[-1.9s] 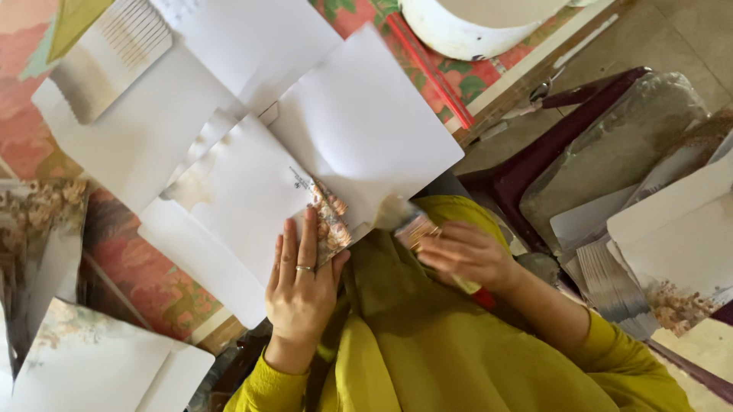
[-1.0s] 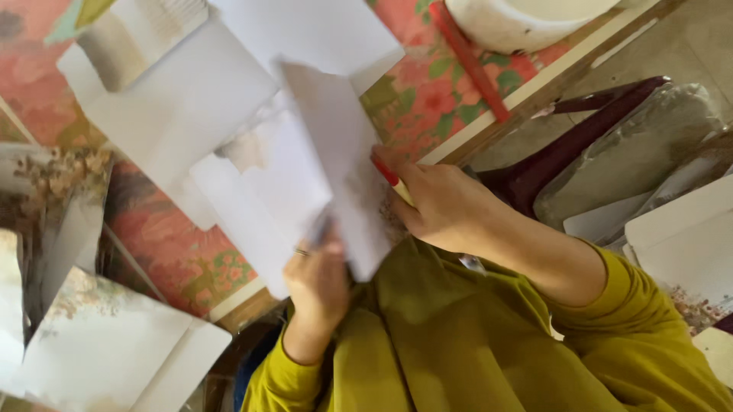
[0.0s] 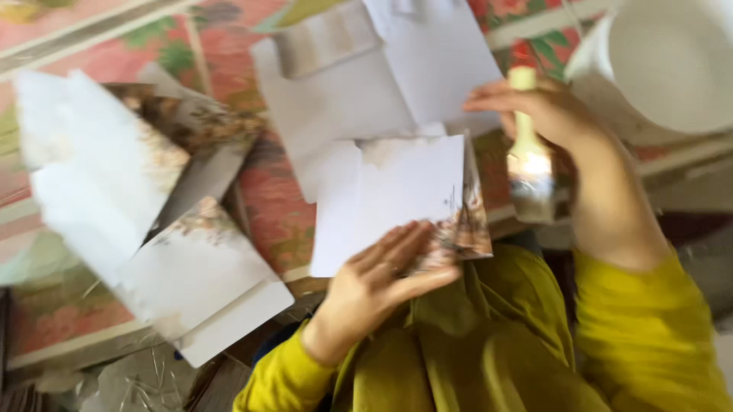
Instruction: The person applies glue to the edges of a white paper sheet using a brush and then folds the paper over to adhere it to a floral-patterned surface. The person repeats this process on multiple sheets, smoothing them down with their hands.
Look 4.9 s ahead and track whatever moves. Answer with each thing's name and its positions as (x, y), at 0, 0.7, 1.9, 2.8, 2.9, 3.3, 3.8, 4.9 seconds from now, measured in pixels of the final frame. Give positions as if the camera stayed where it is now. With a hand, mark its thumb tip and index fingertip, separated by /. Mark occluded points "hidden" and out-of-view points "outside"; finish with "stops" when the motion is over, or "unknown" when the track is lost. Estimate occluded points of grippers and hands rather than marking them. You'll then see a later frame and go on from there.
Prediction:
glue brush with yellow and red handle: (527, 143) outside outside (528, 307) (518, 301) (519, 301) (660, 282) (561, 252)
bunch of folded floral envelopes: (389, 204) (93, 110) hidden hidden hidden hidden hidden hidden
stack of unfolded envelope sheets: (366, 86) (366, 86) (418, 148) (415, 169) (414, 165) (395, 92) stops
white floral envelope sheet: hidden hidden hidden (434, 177) (434, 173) (443, 174) (440, 172) (391, 196)
left hand: (408, 261)/(455, 269) (149, 153)/(93, 95) (363, 92)/(348, 57) (449, 243)/(468, 216) (447, 243)/(465, 216) (454, 246)/(471, 217) (416, 234)/(428, 204) (425, 257)/(466, 239)
right hand: (479, 104)/(467, 101) outside outside (523, 325)/(517, 318) (513, 312)/(505, 305) (521, 316)/(511, 307) (686, 282)/(676, 276) (523, 235)/(495, 193)

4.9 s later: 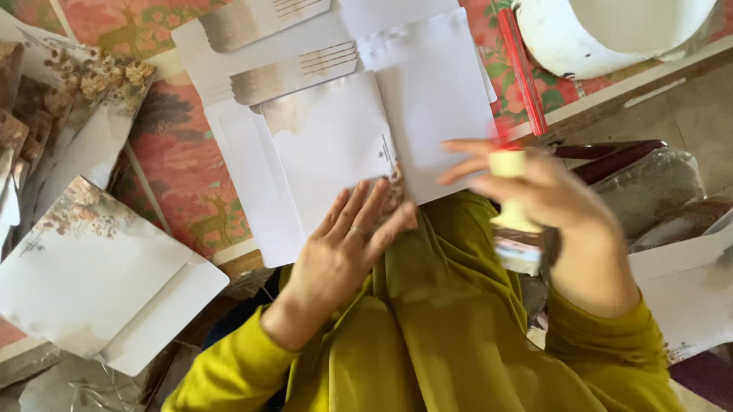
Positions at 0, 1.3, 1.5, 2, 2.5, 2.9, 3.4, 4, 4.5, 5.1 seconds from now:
glue brush with yellow and red handle: (513, 206) (510, 239) (550, 233) (516, 230) (408, 190) (606, 191) (465, 241) (527, 234) (659, 218) (490, 186)
white floral envelope sheet: (326, 160) (295, 152) (291, 151) (295, 161) (249, 143) (289, 168) (280, 157) (285, 153) (230, 188) (268, 169)
white floral envelope sheet: (429, 109) (429, 109) (429, 109) (439, 127) (342, 161) (357, 185) (370, 163) (370, 170) hidden hidden
white floral envelope sheet: hidden hidden hidden hidden hidden hidden (433, 107) (433, 107) (275, 62) (359, 109)
left hand: (373, 226)/(415, 203) (393, 215)/(364, 211) (385, 216)/(363, 204) (404, 235)/(372, 224) (313, 282)/(309, 236) (344, 262)/(354, 251) (387, 214)/(363, 211) (386, 221)/(366, 208) (278, 228)/(286, 259) (366, 232)/(364, 204)
right hand: (475, 192)/(444, 147) (505, 247)/(503, 237) (533, 227)/(527, 219) (499, 175)/(475, 124) (403, 195)/(388, 149) (614, 147)/(608, 90) (463, 255)/(452, 247) (522, 241)/(514, 231) (674, 174)/(670, 155) (457, 156)/(444, 167)

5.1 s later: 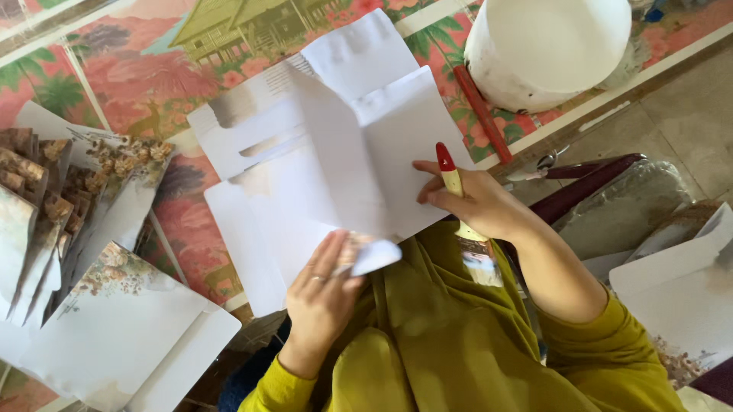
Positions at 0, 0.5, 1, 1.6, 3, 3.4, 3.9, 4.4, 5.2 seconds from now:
glue brush with yellow and red handle: (464, 217) (391, 227) (526, 225) (475, 257) (543, 254) (546, 231) (462, 219) (428, 220) (439, 215)
white floral envelope sheet: (269, 223) (251, 199) (313, 228) (280, 212) (281, 212) (235, 235) (279, 215) (294, 213) (316, 217)
white floral envelope sheet: (341, 166) (337, 205) (370, 230) (366, 216) hidden hidden hidden hidden hidden
white floral envelope sheet: hidden hidden (408, 153) (408, 153) (408, 153) (244, 101) (408, 171) (389, 193) (391, 217)
left hand: (360, 271)/(355, 245) (259, 287)/(261, 244) (365, 303)/(369, 293) (370, 261)/(351, 250) (367, 261)/(353, 256) (257, 269)/(264, 301) (307, 270)/(311, 294) (367, 265)/(363, 256) (369, 274)/(378, 264)
right hand: (431, 195)/(422, 205) (389, 235)/(377, 189) (498, 207)/(476, 175) (467, 271)/(472, 261) (528, 251)/(521, 243) (518, 216)/(494, 175) (439, 215)/(421, 189) (404, 218)/(390, 178) (390, 204)/(390, 205)

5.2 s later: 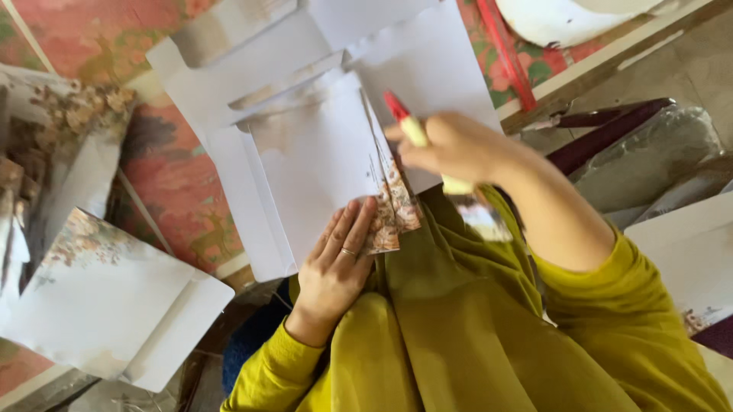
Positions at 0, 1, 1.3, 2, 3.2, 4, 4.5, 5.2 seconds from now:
glue brush with yellow and red handle: (449, 174) (496, 216) (480, 240) (537, 184) (435, 187) (425, 194) (420, 190) (414, 191)
white floral envelope sheet: (309, 177) (275, 163) (283, 154) (305, 144) (1, 226) hidden hidden hidden
white floral envelope sheet: (395, 177) (369, 166) hidden hidden hidden hidden hidden hidden
white floral envelope sheet: (429, 74) (429, 74) (429, 74) (490, 98) (333, 163) (327, 158) stops
left hand: (370, 240)/(381, 229) (386, 213)/(359, 204) (386, 213)/(362, 204) (401, 214)/(386, 184) (185, 343)/outside (332, 202)/(306, 161) (321, 205)/(323, 185) (320, 211)/(329, 192)
right hand: (394, 162)/(394, 163) (486, 222)/(484, 219) (479, 266)/(470, 264) (531, 122)/(522, 128) (421, 187)/(403, 148) (425, 191)/(398, 156) (419, 191)/(394, 153) (414, 197)/(392, 151)

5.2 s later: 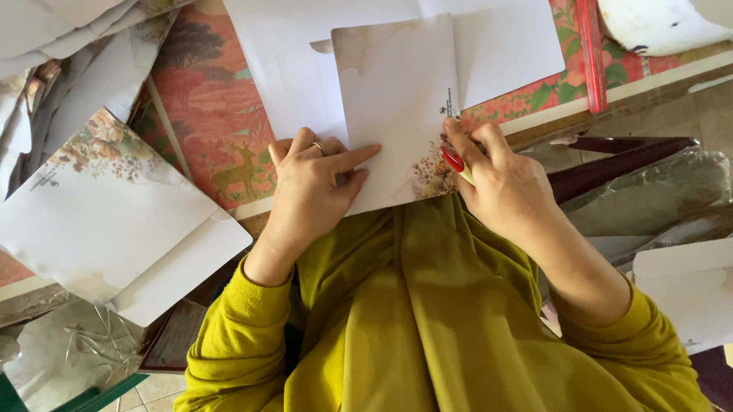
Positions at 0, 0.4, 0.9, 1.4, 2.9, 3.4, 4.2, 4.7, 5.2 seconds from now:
glue brush with yellow and red handle: (462, 169) (461, 169) (453, 119) (519, 98) outside (522, 241) (593, 223) (566, 199) (456, 151)
stack of unfolded envelope sheets: (487, 40) (487, 40) (487, 40) (487, 40) (425, 61) (412, 75) outside stops
white floral envelope sheet: hidden hidden hidden hidden hidden (433, 98) (434, 93) (494, 85) (382, 97)
left hand: (362, 169)/(378, 150) (360, 173)/(380, 153) (362, 178)/(387, 156) (440, 224)/(446, 151) (429, 98)/(425, 23) (441, 181)/(460, 134) (425, 185)/(458, 138) (456, 193)/(463, 144) (373, 153)/(316, 86)
right hand: (458, 176)/(450, 123) (456, 170)/(445, 127) (446, 122)/(453, 75) (492, 38)/(473, 6) outside (512, 258)/(514, 252) (579, 217)/(575, 213) (541, 120)/(533, 93) (451, 153)/(442, 92)

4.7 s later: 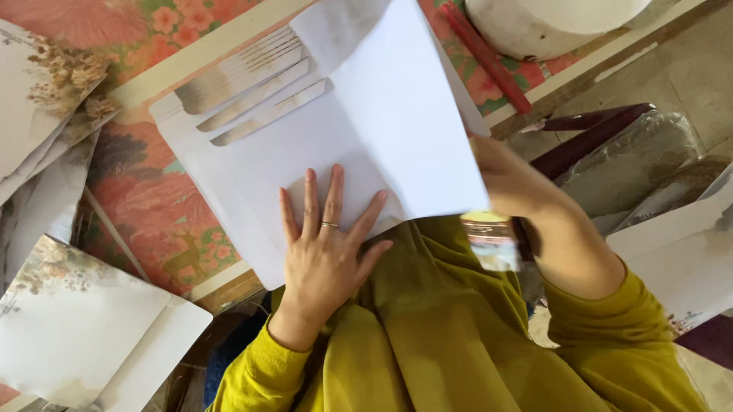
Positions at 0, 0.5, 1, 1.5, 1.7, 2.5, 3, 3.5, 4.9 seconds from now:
glue brush with yellow and red handle: (488, 229) (380, 202) (378, 206) (400, 105) (404, 95) (497, 232) (448, 265) (549, 223) (577, 190)
white floral envelope sheet: (395, 137) (296, 171) (299, 167) (303, 176) (294, 169) (252, 188) (255, 188) (257, 185) (221, 164)
white floral envelope sheet: hidden (398, 126) (398, 126) (398, 126) (398, 126) (398, 126) (398, 126) (398, 126) (324, 160)
left hand: (392, 239)/(384, 194) (302, 221)/(232, 177) (303, 216)/(290, 184) (302, 227)/(320, 199) (342, 218)/(320, 198) (368, 231)/(335, 229) (370, 229)/(339, 227) (367, 233)/(340, 241) (339, 210)/(324, 199)
right hand: (444, 161)/(435, 134) (377, 203)/(351, 153) (374, 209)/(351, 156) (340, 84)/(339, 81) (345, 67)/(331, 70) (487, 254)/(487, 248) (444, 285)/(439, 283) (537, 221)/(532, 212) (650, 223)/(571, 170)

